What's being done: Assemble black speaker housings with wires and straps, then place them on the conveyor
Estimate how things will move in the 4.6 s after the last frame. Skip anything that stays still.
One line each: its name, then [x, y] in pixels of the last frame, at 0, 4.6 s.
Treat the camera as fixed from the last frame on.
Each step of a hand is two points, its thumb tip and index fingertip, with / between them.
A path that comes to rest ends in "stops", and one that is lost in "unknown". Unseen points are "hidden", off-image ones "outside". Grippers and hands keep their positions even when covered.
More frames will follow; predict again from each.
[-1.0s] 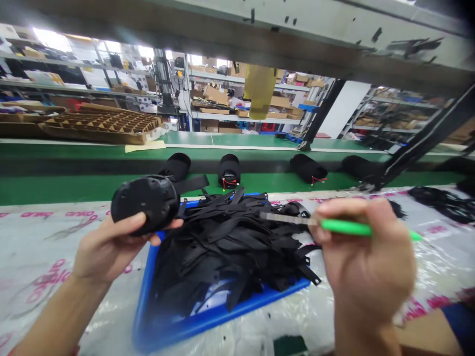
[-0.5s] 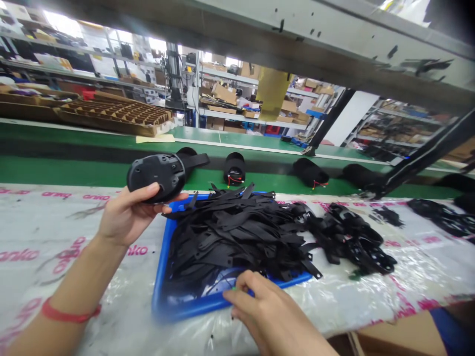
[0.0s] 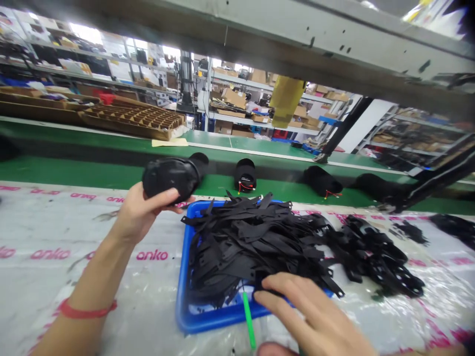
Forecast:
black wired speaker housing: [198, 166] [163, 286]
right hand: [255, 344]/[254, 299] outside

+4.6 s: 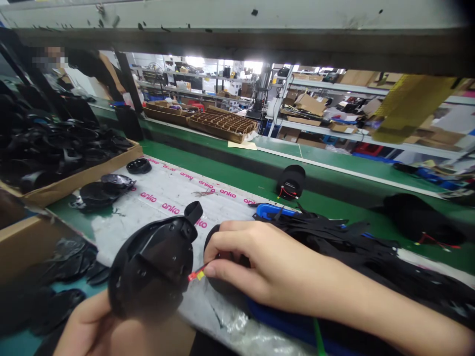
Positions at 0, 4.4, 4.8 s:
black wired speaker housing: [225, 262] [223, 247] [219, 247]
right hand: [207, 270]/[209, 278] [218, 268]/[215, 280] [207, 268]/[205, 275]

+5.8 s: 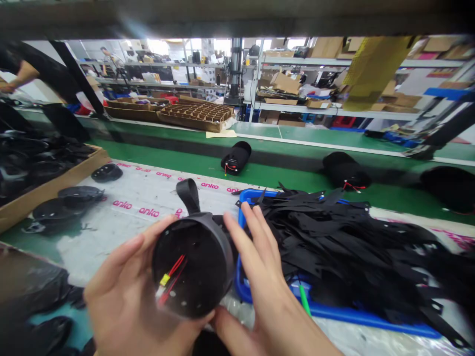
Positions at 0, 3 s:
black end cap with strap: [191, 265] [274, 127]
black wired speaker housing: [219, 255] [276, 146]
left hand: [199, 285]/[144, 232] [269, 147]/[258, 135]

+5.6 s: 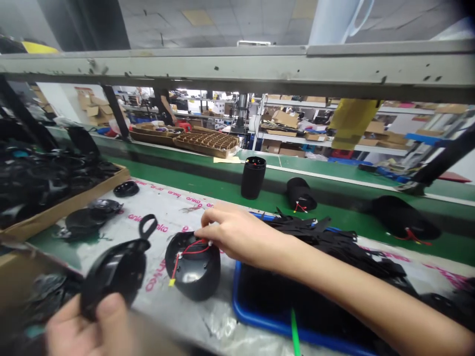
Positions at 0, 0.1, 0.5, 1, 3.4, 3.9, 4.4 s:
black end cap with strap: hidden [138, 275] [142, 283] [143, 284] hidden hidden [135, 310]
black wired speaker housing: [194, 265] [196, 266] [200, 271] [203, 271] [196, 274] stops
right hand: [205, 237]/[200, 238] [192, 254]/[181, 253] [201, 260]/[167, 269] [179, 276]/[173, 279] [160, 277]/[163, 270] [178, 269]/[172, 271] [173, 265]/[172, 265]

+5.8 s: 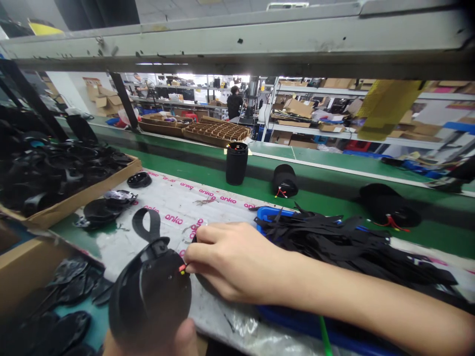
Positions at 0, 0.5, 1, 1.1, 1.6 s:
black end cap with strap: [151, 300] [160, 291] [202, 263] [216, 258] [215, 244]
black wired speaker housing: [212, 267] [213, 263] [231, 261] [232, 264] [225, 263]
left hand: [186, 300]/[130, 278] [173, 298]/[146, 279] [217, 284]/[197, 254] [222, 283]/[193, 246] [230, 264]/[197, 223]
right hand: [193, 271]/[193, 270] [195, 266]/[192, 262] [237, 271]/[223, 229] [239, 285]/[235, 220] [227, 290]/[229, 219]

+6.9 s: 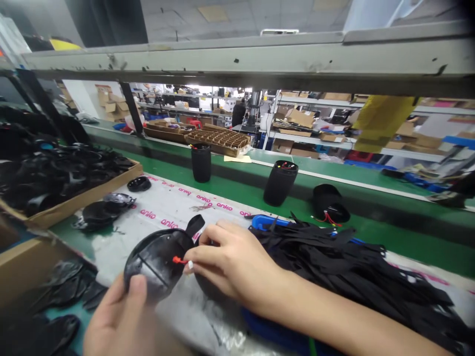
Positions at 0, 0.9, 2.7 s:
black end cap with strap: [158, 263] [147, 277] [140, 291]
black wired speaker housing: [219, 272] [216, 260] [216, 260]
left hand: [152, 269]/[146, 256] [160, 294]/[146, 259] [169, 280]/[144, 275]
right hand: [181, 269]/[182, 265] [198, 275]/[185, 268] [194, 274]/[188, 271]

